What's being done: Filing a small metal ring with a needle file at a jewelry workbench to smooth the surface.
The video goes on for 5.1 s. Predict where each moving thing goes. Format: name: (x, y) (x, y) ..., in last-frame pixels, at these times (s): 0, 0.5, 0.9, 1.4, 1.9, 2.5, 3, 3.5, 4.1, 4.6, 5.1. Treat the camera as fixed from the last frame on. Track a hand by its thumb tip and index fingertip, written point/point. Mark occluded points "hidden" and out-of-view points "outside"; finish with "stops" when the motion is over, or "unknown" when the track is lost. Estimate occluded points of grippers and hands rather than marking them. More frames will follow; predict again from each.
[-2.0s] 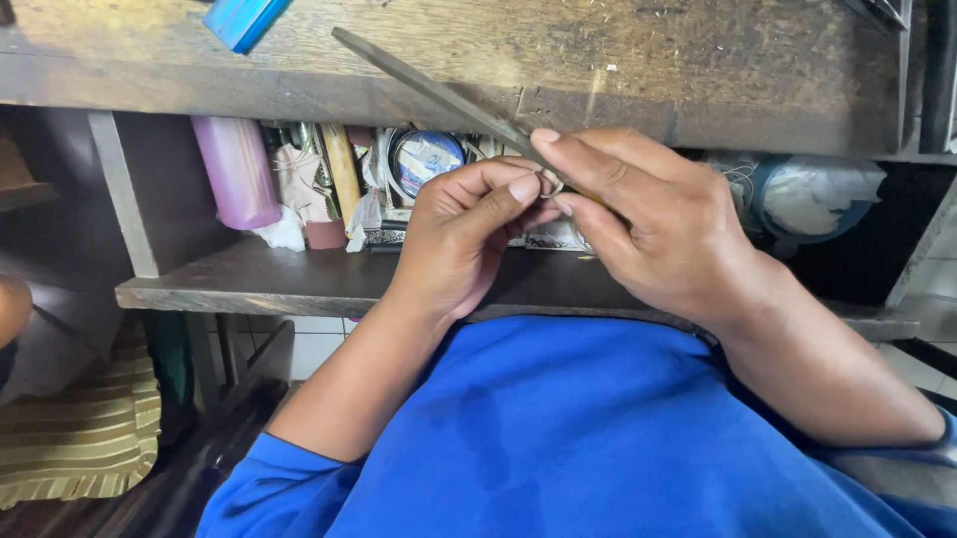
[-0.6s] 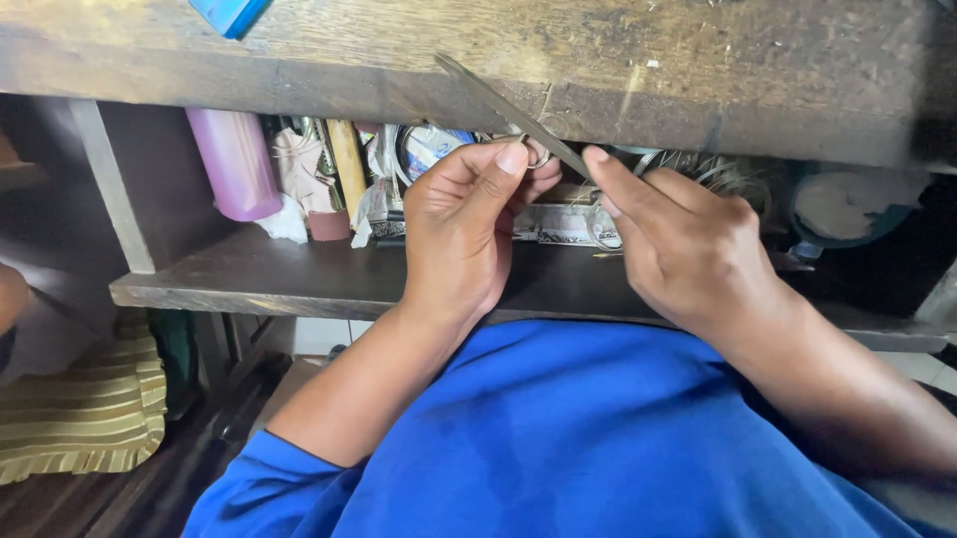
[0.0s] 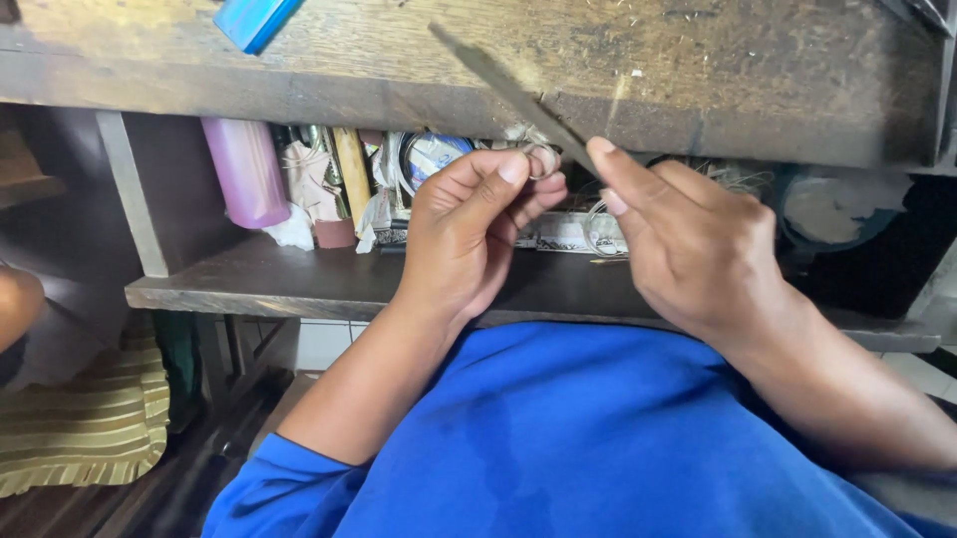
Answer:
metal file with amber handle: (544, 121) (505, 118) (512, 117) (594, 168) (554, 162) (529, 145) (533, 152) (554, 161) (584, 196) (574, 184) (567, 171)
small silver ring: (541, 161) (575, 197) (573, 192) (530, 154) stops
left hand: (516, 168)/(533, 170) (548, 199)/(569, 203) (551, 197)/(569, 200) (515, 166)/(528, 166) stops
right hand: (614, 185)/(604, 145) (588, 203)/(583, 144) (592, 200)/(584, 139) (655, 222)/(649, 178) (624, 204)/(603, 173) (604, 196)/(582, 161) (605, 199)/(583, 168) (620, 209)/(603, 177) (649, 236)/(628, 208) (640, 225)/(620, 196) (628, 214)/(614, 184)

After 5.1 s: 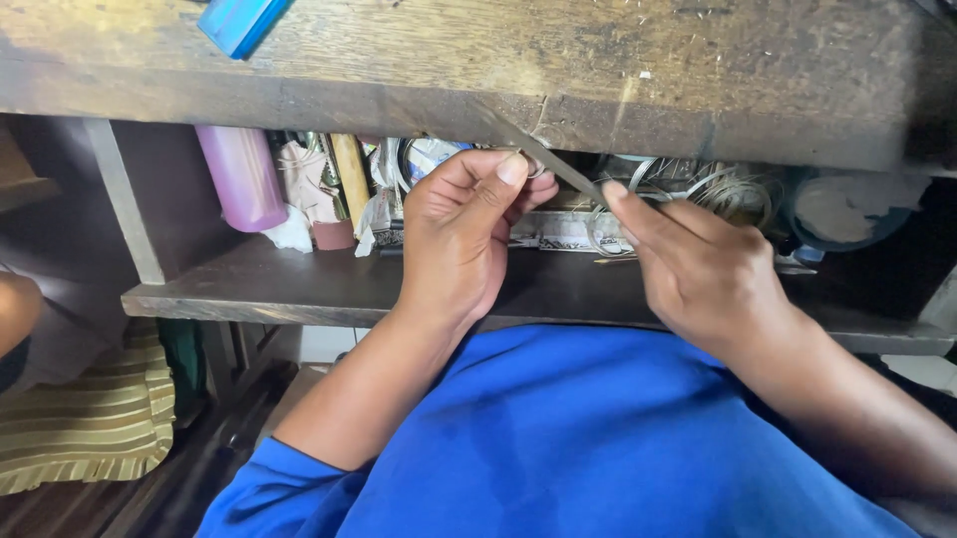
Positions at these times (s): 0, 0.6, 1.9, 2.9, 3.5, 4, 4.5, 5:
metal file with amber handle: (570, 176) (556, 145) (601, 171) (603, 180) (572, 167) (548, 152) (533, 139) (543, 143)
small silver ring: (531, 160) (579, 232) (530, 168) (526, 155) stops
left hand: (518, 168)/(526, 174) (565, 233)/(587, 225) (518, 176)/(527, 177) (514, 163)/(525, 165) stops
right hand: (633, 222)/(619, 191) (583, 252)/(620, 188) (680, 252)/(670, 200) (686, 223)/(658, 195) (657, 209)/(628, 181) (627, 198)/(609, 168) stops

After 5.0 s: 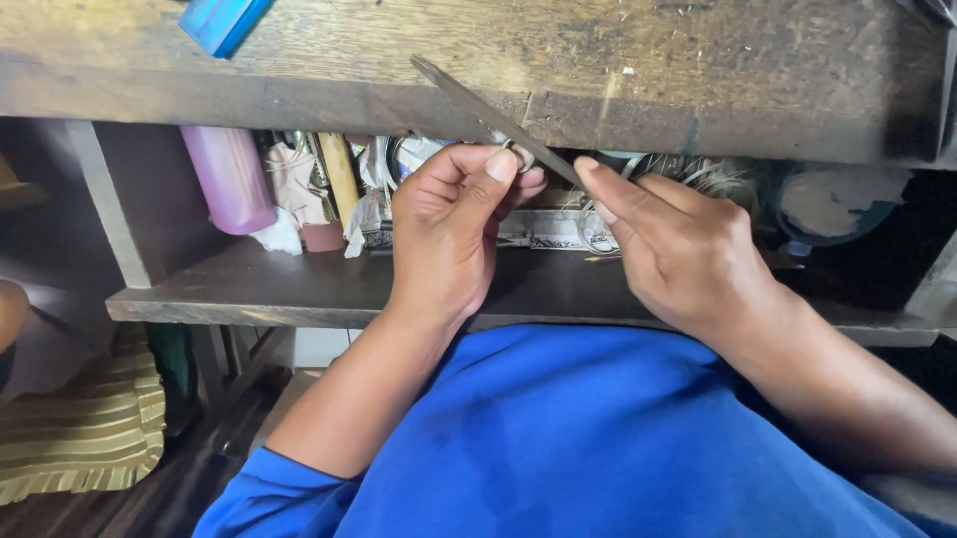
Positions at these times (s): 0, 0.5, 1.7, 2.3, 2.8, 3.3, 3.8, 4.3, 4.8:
metal file with amber handle: (531, 143) (524, 135) (606, 189) (565, 176) (554, 169) (546, 153) (529, 141) (530, 139) (475, 131)
small silver ring: (517, 155) (529, 170) (517, 161) (517, 158) (519, 161) (521, 159) (521, 160) (524, 162) (564, 228)
left hand: (507, 163)/(511, 167) (514, 176)/(523, 178) (501, 170)/(513, 172) (506, 163)/(513, 169) (506, 164)/(513, 174) (505, 162)/(513, 168) (508, 164)/(515, 169) (510, 163)/(519, 173) (545, 224)/(568, 231)
right hand: (610, 202)/(591, 164) (613, 203)/(591, 164) (686, 241)/(663, 201) (645, 222)/(621, 197) (635, 217)/(612, 191) (622, 201)/(603, 173) (613, 198)/(588, 162) (610, 203)/(588, 161) (572, 230)/(571, 177)

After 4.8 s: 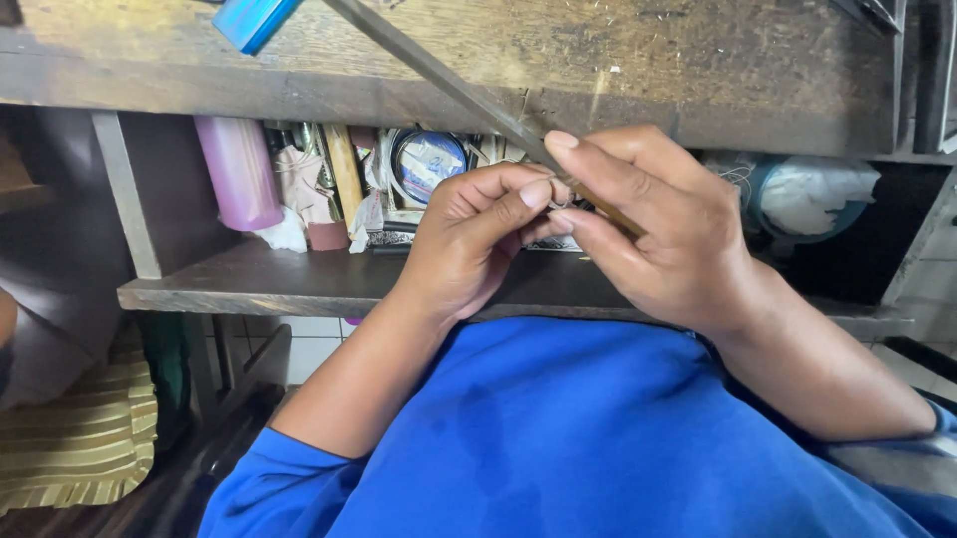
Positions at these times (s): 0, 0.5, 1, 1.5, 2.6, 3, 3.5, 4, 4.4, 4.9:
metal file with amber handle: (478, 103) (555, 98) (619, 168) (539, 144) (577, 188) (550, 163) (559, 170) (565, 178) (537, 144) (537, 96)
small silver ring: (559, 194) (544, 176) (517, 140) (517, 140) (516, 138) (519, 137) (518, 140) (519, 137) (518, 140) (542, 165)
left hand: (542, 192)/(563, 200) (533, 186)/(541, 181) (503, 149)/(513, 156) (503, 143)/(513, 151) (504, 141)/(513, 153) (506, 142)/(515, 153) (508, 145)/(514, 155) (506, 142)/(514, 153) (507, 142)/(513, 153) (526, 169)/(537, 170)
right hand: (567, 198)/(566, 141) (588, 176)/(590, 107) (686, 223)/(668, 179) (615, 193)/(594, 155) (657, 233)/(630, 202) (625, 216)/(605, 180) (632, 222)/(609, 187) (635, 232)/(614, 195) (613, 205)/(594, 164) (618, 179)/(608, 136)

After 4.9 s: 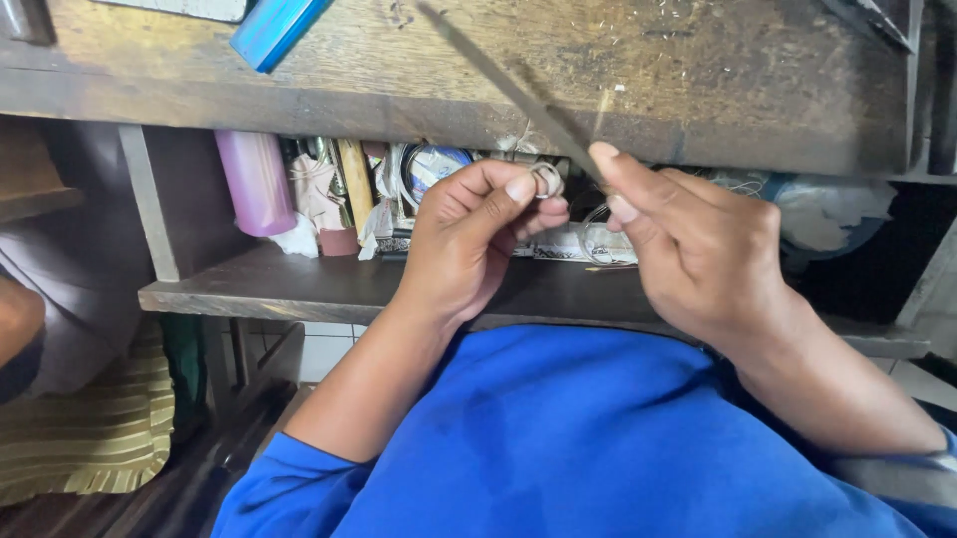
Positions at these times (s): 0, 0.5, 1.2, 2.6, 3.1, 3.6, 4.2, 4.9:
metal file with amber handle: (538, 115) (553, 135) (585, 129) (591, 137) (569, 141) (604, 136) stops
small silver ring: (544, 181) (584, 231) (581, 233) (583, 233) (576, 226) (567, 219) (564, 221) (558, 214)
left hand: (528, 185)/(540, 185) (565, 231)/(578, 248) (570, 250)/(569, 267) (570, 234)/(575, 237) (571, 248)/(572, 208) (568, 243)/(560, 200) (568, 244)/(560, 209) (561, 235)/(550, 192)
right hand: (619, 197)/(608, 155) (586, 239)/(608, 172) (604, 237)/(618, 147) (585, 250)/(619, 153) (578, 248)/(606, 166) (604, 228)/(632, 147) (599, 225)/(623, 149) (596, 228)/(620, 153)

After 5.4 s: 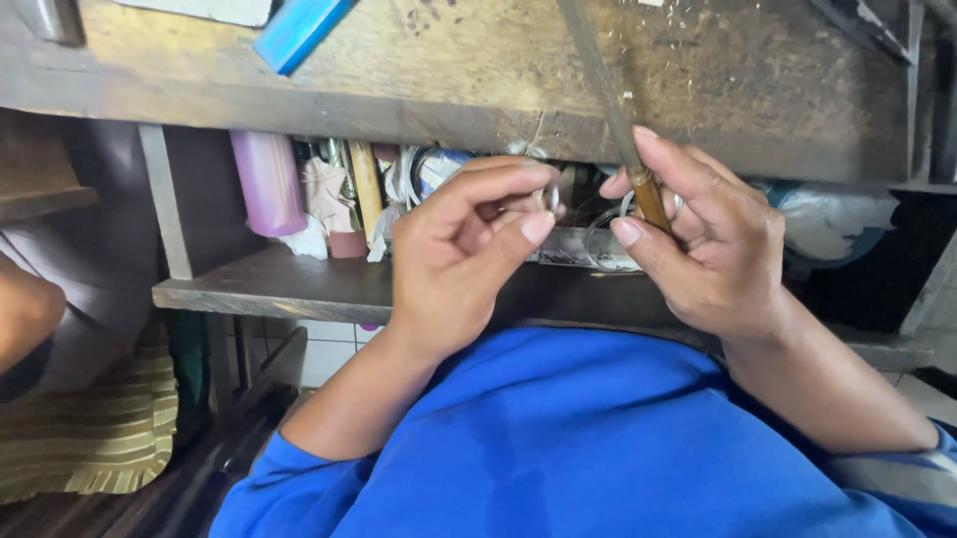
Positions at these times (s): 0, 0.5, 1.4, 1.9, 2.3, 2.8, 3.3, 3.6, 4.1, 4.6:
metal file with amber handle: (613, 114) (640, 108) (630, 105) (687, 102) (697, 107) (683, 114) (677, 100) (687, 64) (663, 80) (710, 77)
small silver ring: (547, 197) (549, 190) (552, 176) (636, 211) (643, 210) (645, 217) (642, 213) (536, 79) outside outside
left hand: (541, 225)/(539, 181) (560, 191)/(569, 175) (569, 191)/(560, 140) (615, 188)/(629, 191) (632, 228)/(637, 212) (640, 237)/(642, 220) (640, 234)/(640, 220) (555, 99)/(535, 95) outside (589, 21)/outside
right hand: (618, 216)/(646, 137) (637, 209)/(677, 127) (635, 217)/(669, 136) (650, 215)/(716, 121) (653, 213)/(722, 114) (652, 214)/(710, 120) (657, 212)/(703, 122) (676, 205)/(719, 109) (668, 216)/(697, 120) (704, 204)/(730, 99)

